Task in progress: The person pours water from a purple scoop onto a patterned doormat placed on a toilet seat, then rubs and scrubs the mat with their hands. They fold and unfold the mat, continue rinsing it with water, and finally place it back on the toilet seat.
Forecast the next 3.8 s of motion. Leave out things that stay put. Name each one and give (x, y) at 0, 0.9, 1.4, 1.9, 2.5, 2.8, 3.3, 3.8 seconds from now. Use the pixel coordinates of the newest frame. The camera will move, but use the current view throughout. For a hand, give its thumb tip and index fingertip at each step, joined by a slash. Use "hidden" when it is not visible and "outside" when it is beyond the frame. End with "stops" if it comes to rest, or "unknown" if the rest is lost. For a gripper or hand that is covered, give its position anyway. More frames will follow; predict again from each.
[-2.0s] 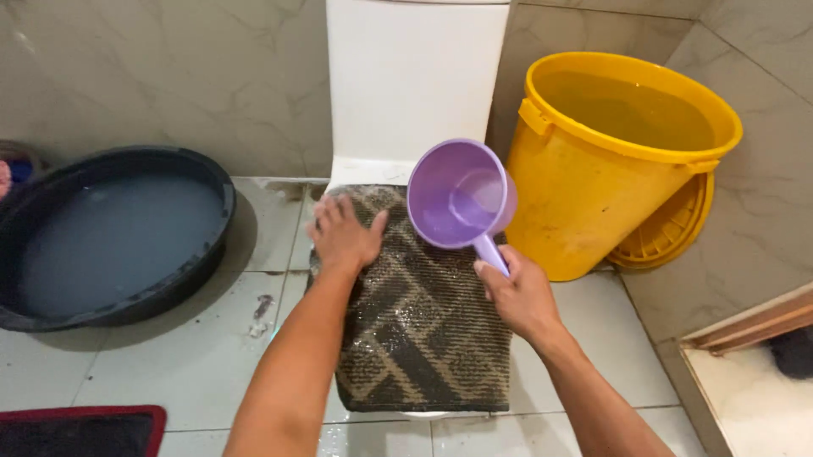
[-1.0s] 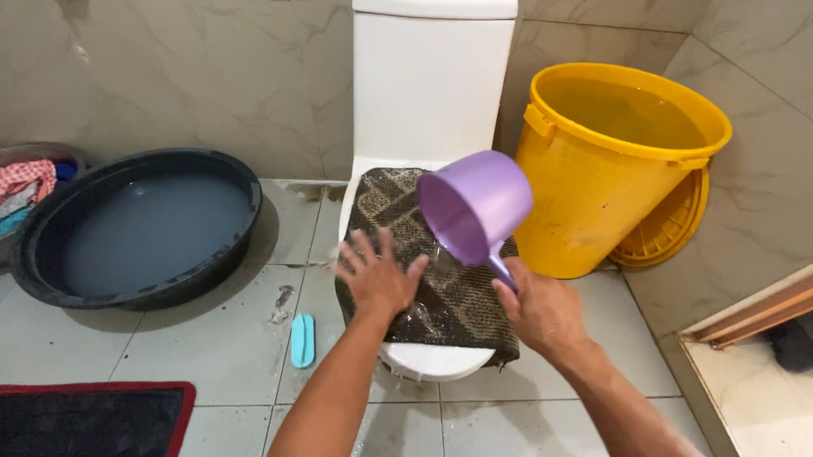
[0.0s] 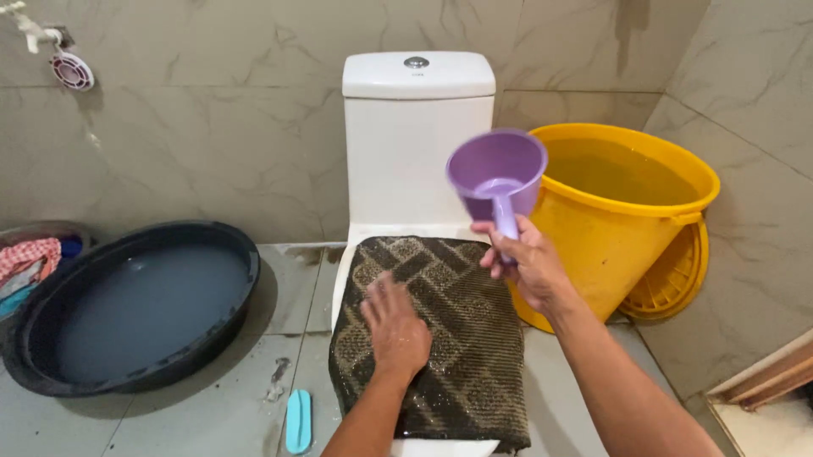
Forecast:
purple plastic scoop: (498, 178) (577, 143) (585, 147) (609, 166) (596, 164) (581, 172) (539, 135) (473, 208)
brown patterned doormat with ribbed side: (432, 343) (426, 330) (429, 325) (426, 322) (426, 328) (429, 329) (422, 351) (430, 356)
left hand: (411, 324)/(394, 284) (464, 298)/(441, 273) (468, 297)/(443, 272) (463, 306)/(437, 281) (454, 283)/(439, 282) (454, 284)/(436, 260) (449, 302)/(426, 275) (442, 324)/(417, 291)
right hand: (493, 233)/(491, 222) (537, 187)/(548, 176) (550, 203)/(554, 196) (579, 204)/(590, 196) (571, 192)/(575, 208) (582, 183)/(583, 197) (563, 145)/(555, 163) (490, 211)/(486, 225)

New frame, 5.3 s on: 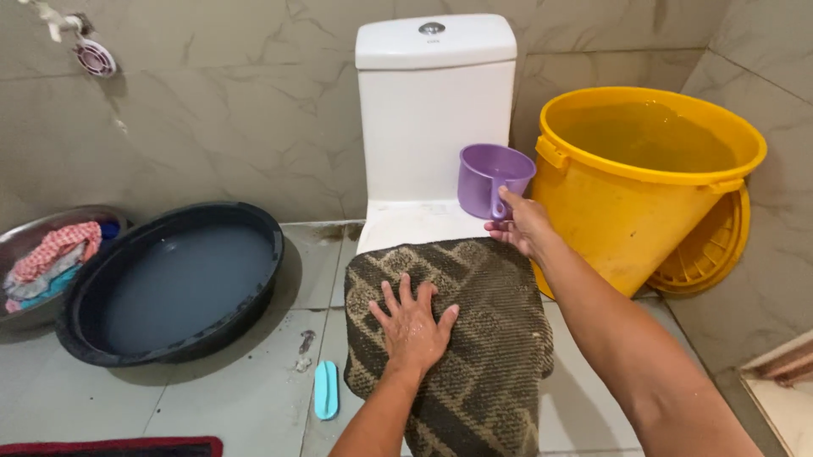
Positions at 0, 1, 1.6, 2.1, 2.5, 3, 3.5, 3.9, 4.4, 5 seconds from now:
brown patterned doormat with ribbed side: (447, 345) (439, 350) (444, 355) (387, 384) (291, 337) (253, 332) (230, 332) (240, 364) (273, 362) (285, 355)
left hand: (454, 307)/(432, 295) (524, 377)/(449, 320) (519, 373)/(426, 314) (374, 324)/(344, 295) (269, 332)/(264, 304) (238, 325)/(225, 299) (204, 335)/(191, 308) (212, 374)/(189, 335) (232, 346)/(241, 332) (268, 359)/(242, 330)
right hand: (502, 188)/(497, 203) (480, 306)/(495, 293) (467, 276)/(478, 283) (317, 252)/(326, 257) (306, 319)/(318, 250) (264, 384)/(262, 357) (280, 340)/(279, 340) (284, 295)/(289, 302) (258, 264)/(248, 264) (250, 260)/(240, 260)

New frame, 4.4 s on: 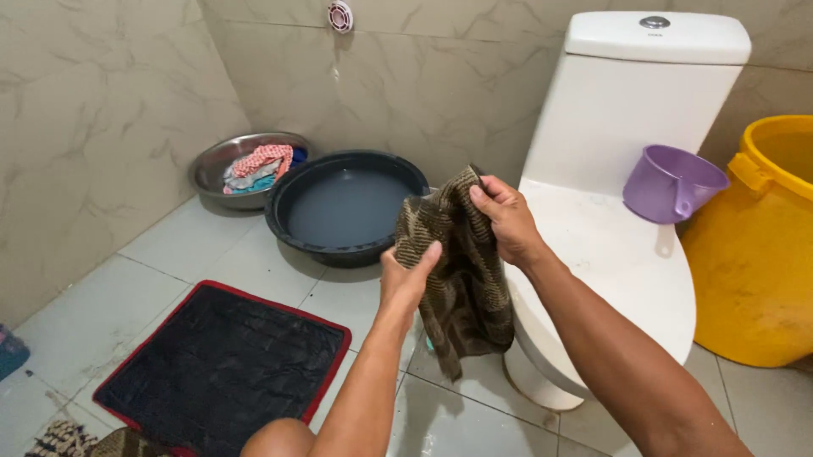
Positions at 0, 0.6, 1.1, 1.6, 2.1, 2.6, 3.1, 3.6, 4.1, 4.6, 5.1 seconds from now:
brown patterned doormat with ribbed side: (457, 269) (463, 269) (462, 239) (425, 298) (396, 253) (388, 262) (396, 276) (420, 259) (408, 262) (402, 266) (420, 261)
left hand: (439, 244)/(428, 242) (444, 270)/(418, 245) (386, 245)/(366, 234) (392, 254)/(399, 277) (384, 248)/(393, 260) (358, 243)/(368, 242) (343, 245)/(349, 231) (332, 246)/(323, 222) (306, 241)/(307, 211) (309, 257)/(300, 233) (325, 278)/(321, 256)
right hand: (473, 188)/(464, 187) (476, 181)/(466, 180) (533, 150)/(524, 142) (463, 318)/(452, 315) (481, 288)/(480, 280) (474, 252)/(445, 258) (480, 209)/(476, 205) (516, 168)/(513, 168) (500, 207)/(499, 183) (478, 210)/(478, 199) (477, 203)/(482, 202)

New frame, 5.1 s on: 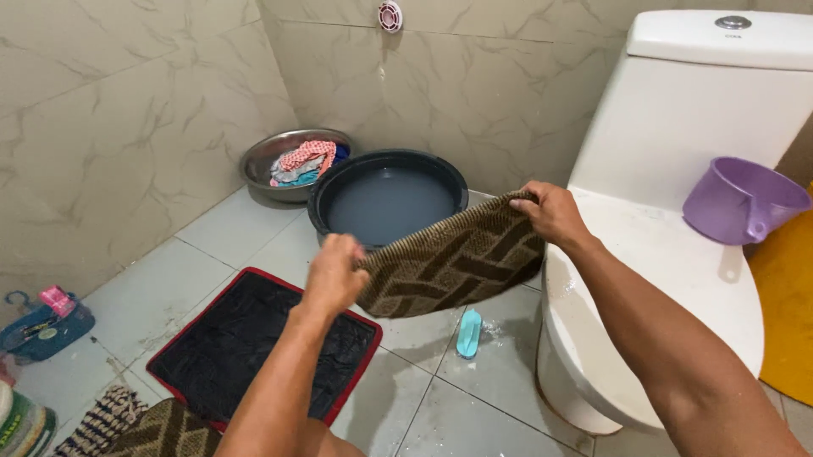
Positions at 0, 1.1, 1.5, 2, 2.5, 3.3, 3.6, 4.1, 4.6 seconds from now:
brown patterned doormat with ribbed side: (451, 260) (440, 294) (428, 274) (450, 292) (473, 293) (457, 287) (452, 282) (429, 252) (382, 264)
left hand: (358, 271)/(356, 250) (436, 272)/(386, 241) (422, 254)/(394, 213) (423, 254)/(442, 196) (410, 265)/(424, 270) (433, 298)/(411, 244) (429, 282)/(413, 254) (406, 235)/(390, 225) (345, 274)/(366, 279)
right hand: (512, 205)/(517, 205) (441, 276)/(441, 269) (461, 276)/(445, 265) (470, 295)/(464, 271) (481, 275)/(471, 254) (486, 277)/(498, 242) (471, 285)/(482, 240) (457, 247)/(467, 222) (405, 239)/(402, 241)

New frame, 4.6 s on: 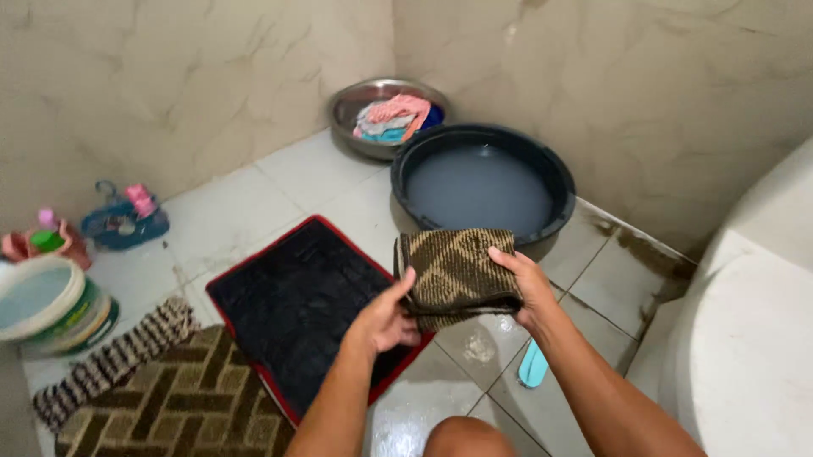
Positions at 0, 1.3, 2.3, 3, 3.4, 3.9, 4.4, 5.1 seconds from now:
brown patterned doormat with ribbed side: (457, 274) (321, 325) (293, 334) (286, 347) (286, 347) (286, 347) (286, 347) hidden
brown herringbone patterned doormat: (178, 404) (178, 404) outside outside outside (244, 373) (504, 318) outside
left hand: (409, 269)/(427, 277) (321, 353)/(310, 358) (273, 427)/(259, 418) (187, 387)/(192, 392) (179, 329)/(189, 332) (236, 248)/(243, 244) (467, 167)/(455, 164) outside/(780, 293)
right hand: (491, 249)/(483, 248) (358, 303)/(367, 285) (320, 335)/(325, 327) (255, 412)/(246, 373) (227, 400)/(212, 350) (308, 304)/(292, 276) (544, 263)/(544, 242) outside

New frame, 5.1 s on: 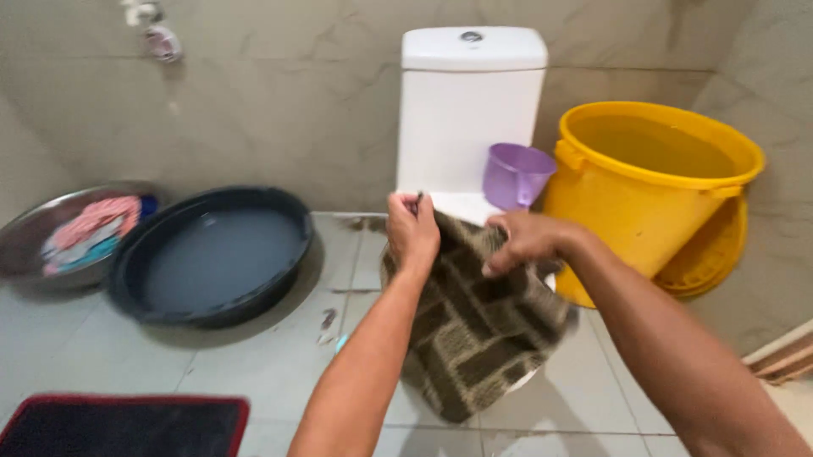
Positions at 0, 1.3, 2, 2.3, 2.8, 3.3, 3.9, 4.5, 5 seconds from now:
brown herringbone patterned doormat: (473, 317) (477, 283) (463, 277) (474, 284) (480, 284) (483, 287) (472, 304) (488, 298) (480, 301)
left hand: (426, 194)/(414, 198) (491, 280)/(473, 256) (507, 298)/(492, 264) (493, 300)/(484, 267) (499, 291)/(485, 260) (536, 298)/(528, 270) (391, 253)/(374, 271) (433, 251)/(440, 257) (421, 252)/(410, 248)
right hand: (492, 272)/(485, 240) (526, 272)/(537, 251) (534, 300)/(535, 270) (537, 279)/(542, 262) (545, 309)/(545, 292) (524, 273)/(523, 250) (493, 277)/(508, 258) (486, 275)/(493, 250) (486, 275)/(494, 252)

